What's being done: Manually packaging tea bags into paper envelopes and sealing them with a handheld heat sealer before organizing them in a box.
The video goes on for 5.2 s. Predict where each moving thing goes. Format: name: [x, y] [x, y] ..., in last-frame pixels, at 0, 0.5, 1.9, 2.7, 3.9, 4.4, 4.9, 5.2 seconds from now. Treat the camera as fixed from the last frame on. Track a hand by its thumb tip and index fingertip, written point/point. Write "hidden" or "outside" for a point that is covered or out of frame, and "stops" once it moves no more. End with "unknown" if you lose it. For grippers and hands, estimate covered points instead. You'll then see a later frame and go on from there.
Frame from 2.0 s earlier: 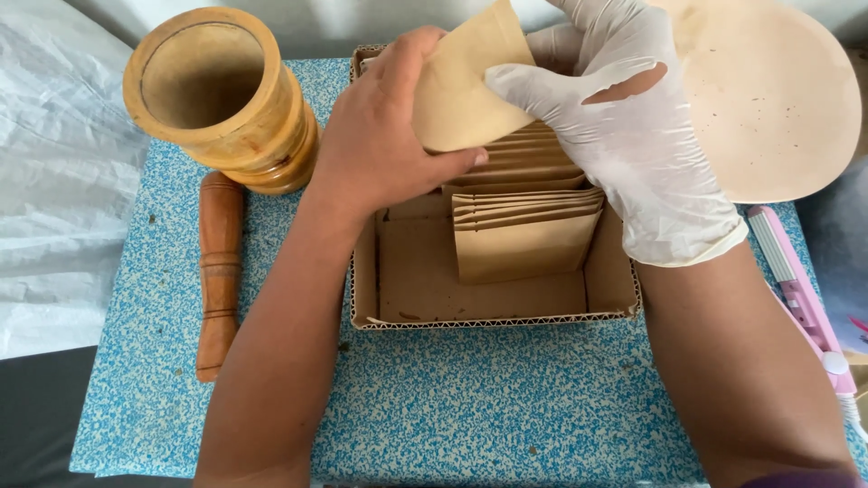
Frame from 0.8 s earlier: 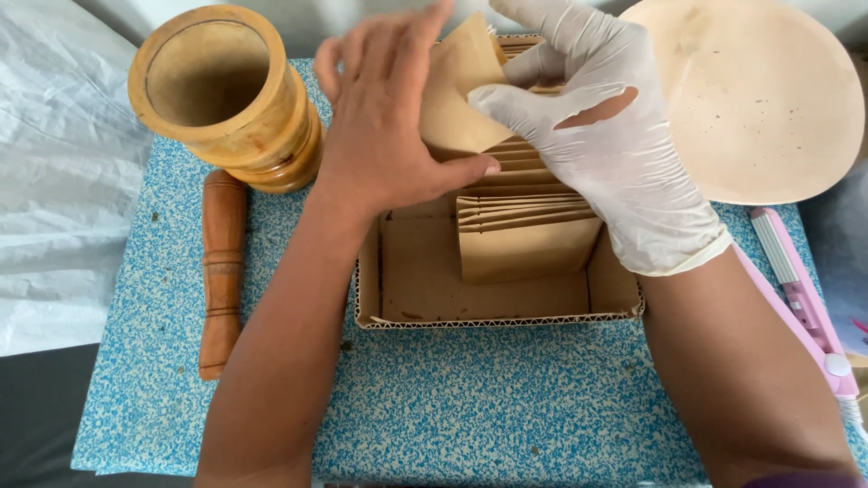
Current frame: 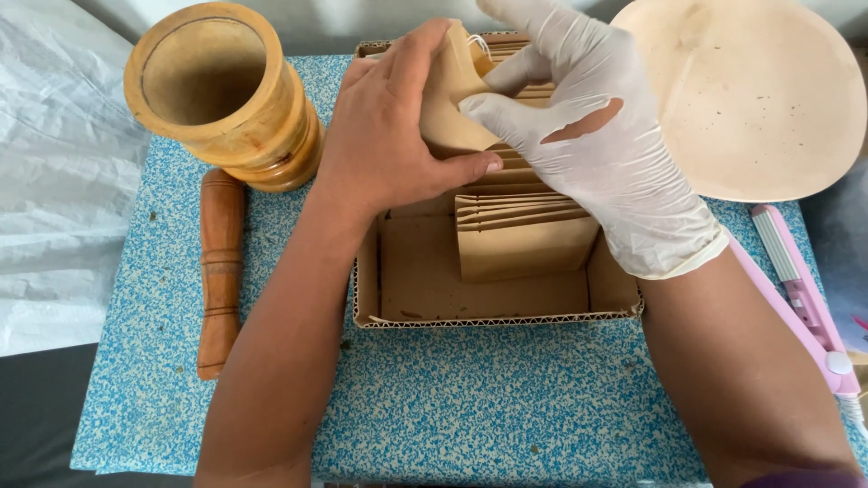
left hand: [500, 164]/[448, 32] [499, 172]/[459, 38] [498, 157]/[444, 22] [494, 149]/[438, 22] [490, 151]/[441, 26] [500, 150]/[440, 23] [488, 148]/[446, 33] [490, 150]/[442, 30]
right hand: [484, 103]/outside [508, 45]/[499, 4] [558, 99]/[492, 40] [521, 129]/[467, 9] [476, 105]/[464, 5] [480, 99]/[466, 5] [465, 131]/outside [478, 102]/[491, 31]

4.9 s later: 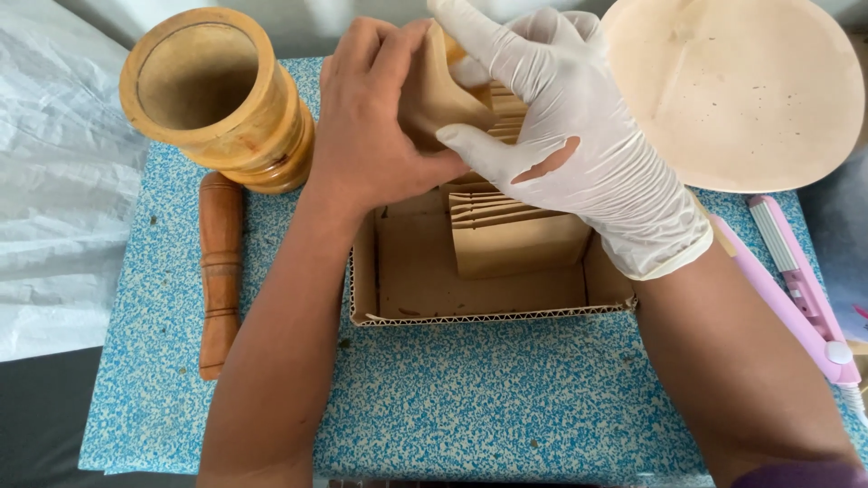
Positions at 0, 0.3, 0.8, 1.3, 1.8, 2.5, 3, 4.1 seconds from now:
brown paper envelope with tea bag: [438, 92] [435, 89] [435, 87] [434, 85] [439, 69] [434, 63] [428, 62] [428, 123]
left hand: [479, 147]/[432, 34] [481, 149]/[429, 32] [482, 146]/[426, 36] [488, 146]/[427, 28] [478, 140]/[401, 2] [458, 122]/outside [465, 118]/outside [459, 182]/[421, 54]
right hand: [454, 130]/[445, 1] [465, 102]/[474, 32] [469, 91]/[464, 9] [463, 75]/[460, 77] [481, 49]/[477, 57] [475, 47]/[465, 19] [463, 59]/[462, 26] [483, 141]/[431, 140]

